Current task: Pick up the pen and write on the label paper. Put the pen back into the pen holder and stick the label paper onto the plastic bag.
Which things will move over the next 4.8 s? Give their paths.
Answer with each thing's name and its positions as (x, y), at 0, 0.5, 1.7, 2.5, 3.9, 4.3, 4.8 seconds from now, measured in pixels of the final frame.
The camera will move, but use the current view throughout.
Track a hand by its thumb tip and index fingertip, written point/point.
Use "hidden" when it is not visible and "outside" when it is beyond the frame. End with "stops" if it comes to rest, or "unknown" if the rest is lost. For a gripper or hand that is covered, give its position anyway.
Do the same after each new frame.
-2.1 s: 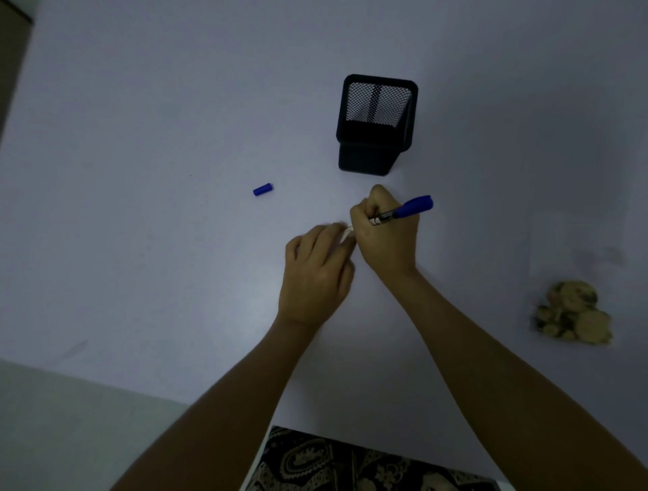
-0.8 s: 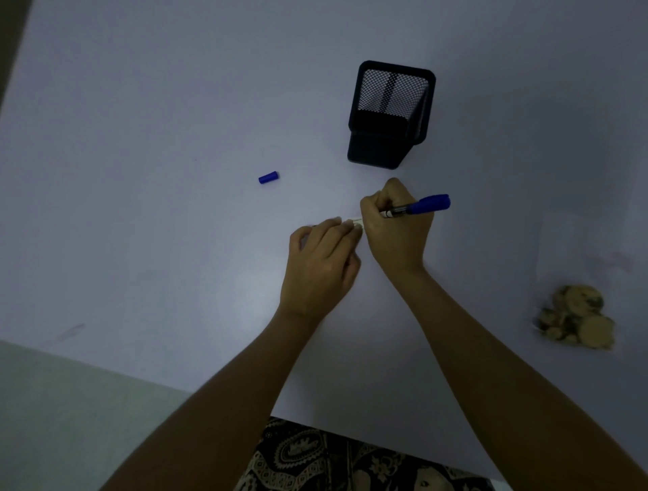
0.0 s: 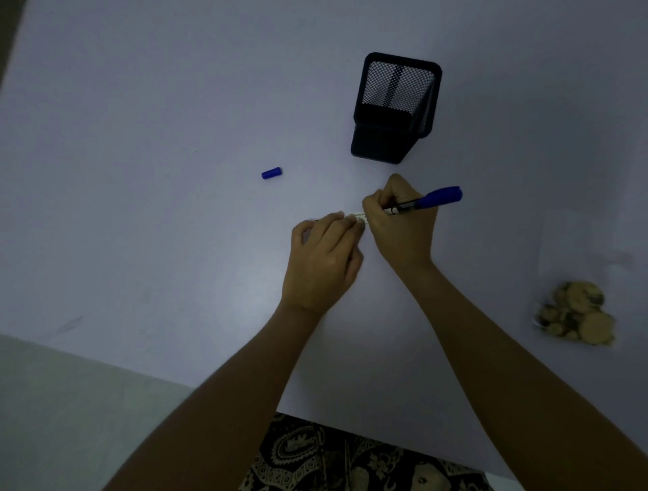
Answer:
blue marker pen: (414, 205) (416, 204) (419, 209) (433, 193) (474, 214) (473, 165) (501, 146)
small blue pen cap: (271, 173) (271, 173) (271, 173) (271, 173) (273, 176) (324, 136) (348, 125)
left hand: (353, 241)/(354, 222) (354, 241)/(355, 222) (355, 242)/(355, 222) (354, 242)/(358, 220) (257, 179)/(261, 173) (294, 142)/(318, 133) (320, 123)/(345, 112)
right hand: (374, 194)/(387, 208) (376, 194)/(389, 209) (383, 197)/(394, 211) (400, 189)/(409, 206) (431, 189)/(411, 202) (437, 142)/(406, 129) (454, 126)/(431, 107)

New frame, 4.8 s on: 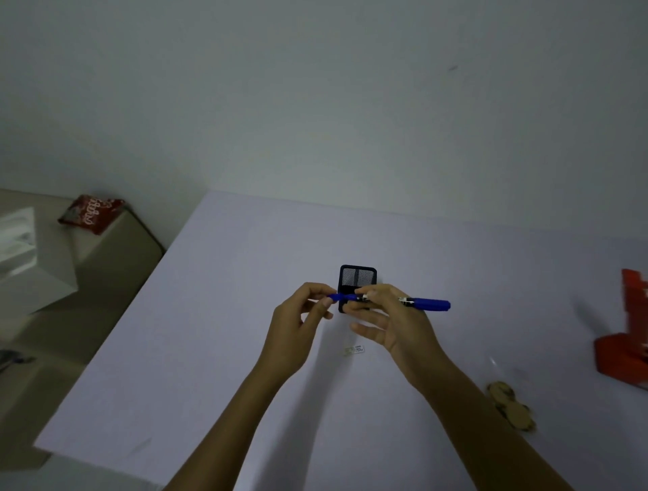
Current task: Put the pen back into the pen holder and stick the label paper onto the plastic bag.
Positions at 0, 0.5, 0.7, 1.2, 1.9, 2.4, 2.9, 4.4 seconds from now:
blue marker pen: (395, 302) (402, 283) (402, 290) (369, 277) (351, 281) stops
small blue pen cap: (335, 298) (349, 284) (350, 287) hidden hidden hidden hidden hidden
small white written label: (354, 349) (354, 349) (354, 349) (354, 349) (354, 349) (355, 349) (359, 346) (411, 163)
left hand: (327, 298)/(334, 294) (337, 286)/(344, 276) (341, 287)/(347, 279) (326, 304)/(328, 307) (350, 354)/(343, 343) (354, 353)/(346, 344) (347, 355)/(348, 347) (400, 180)/(410, 176)
right hand: (365, 296)/(357, 292) (369, 278)/(364, 278) (363, 284)/(356, 283) (362, 273)/(368, 270) (368, 344)/(371, 343) (362, 346)/(372, 344) (363, 346)/(372, 345) (410, 197)/(406, 181)

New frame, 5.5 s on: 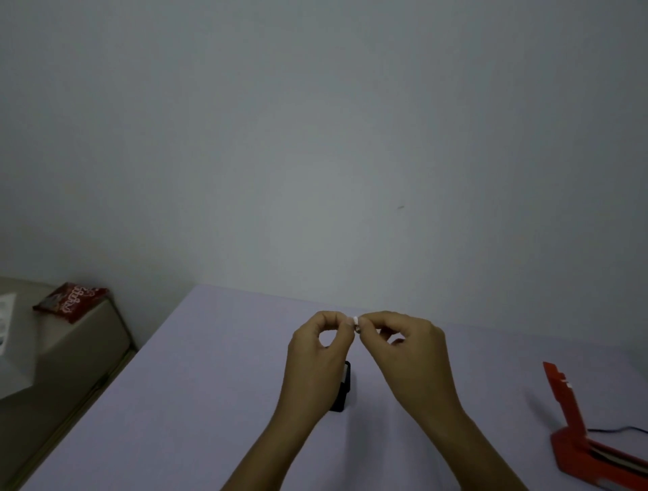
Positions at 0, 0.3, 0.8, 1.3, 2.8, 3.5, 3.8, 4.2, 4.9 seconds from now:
small white written label: (355, 323) (351, 333) (320, 361) (309, 392) (468, 456) (462, 461) (461, 462) (462, 463) (465, 468)
white label backing strip: hidden hidden (344, 393) outside stops
left hand: (349, 317)/(357, 325) (346, 322)/(353, 332) (313, 355)/(322, 368) (302, 385)/(312, 395) (454, 452)/(454, 452) (447, 445)/(445, 448) (460, 460)/(444, 450) (457, 460)/(445, 451) (456, 467)/(447, 456)
right hand: (362, 321)/(354, 320) (356, 325)/(349, 329) (358, 384)/(350, 392) (348, 473)/(357, 460) (480, 457)/(478, 456) (472, 458)/(469, 456) (471, 460)/(467, 459) (462, 460)/(478, 459) (473, 464)/(487, 467)

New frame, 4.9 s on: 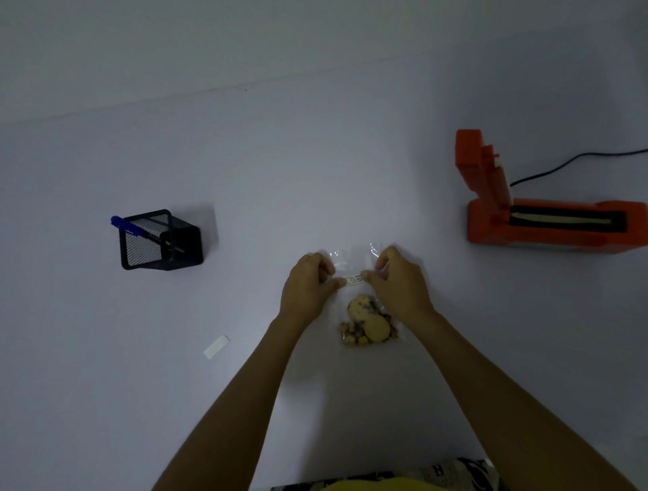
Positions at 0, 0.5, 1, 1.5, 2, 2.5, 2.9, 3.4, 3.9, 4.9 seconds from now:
small white written label: (353, 279) (355, 280) (355, 282) (355, 281) (353, 282) (359, 279) (362, 283) (337, 248) (290, 165) (291, 165)
clear plastic bag of wood slices: (364, 301) (364, 301) (364, 301) (364, 301) (364, 301) (364, 301) (365, 301) (346, 266) (298, 183) (298, 184)
left hand: (344, 281)/(332, 274) (343, 281)/(333, 273) (349, 283)/(331, 273) (348, 282)/(332, 273) (349, 281)/(333, 272) (326, 313)/(318, 308) (337, 324)/(332, 319) (321, 291)/(321, 295) (268, 203)/(270, 201) (440, 213)/(439, 200)
right hand: (363, 272)/(379, 270) (365, 276)/(379, 276) (363, 273)/(382, 272) (364, 277)/(384, 274) (357, 282)/(382, 278) (394, 295)/(405, 296) (391, 317)/(396, 318) (369, 273)/(374, 274) (325, 188)/(321, 182) (640, 314)/outside

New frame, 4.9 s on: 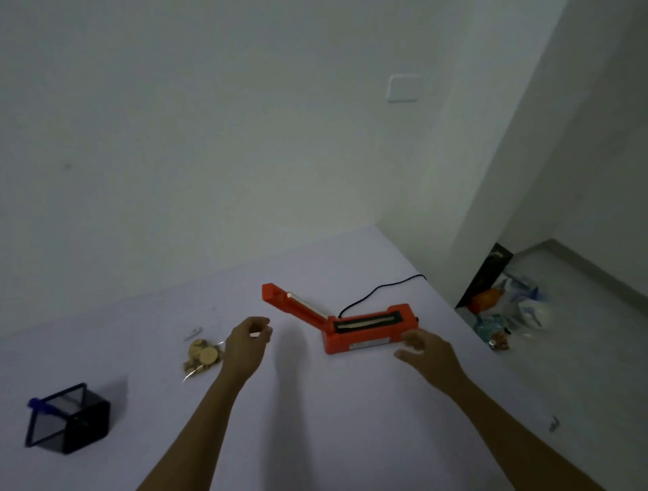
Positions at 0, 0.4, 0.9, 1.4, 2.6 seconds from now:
red heat sealer: (364, 328) (367, 326) (373, 325) (370, 326) (302, 290)
left hand: (266, 328)/(268, 322) (297, 316)/(289, 308) (355, 311)/(353, 294) (344, 343)/(347, 308) (281, 307)/(267, 279)
right hand: (396, 359)/(401, 346) (414, 334)/(405, 298) (414, 333)/(404, 308) (411, 334)/(402, 303) (335, 290)/(327, 265)

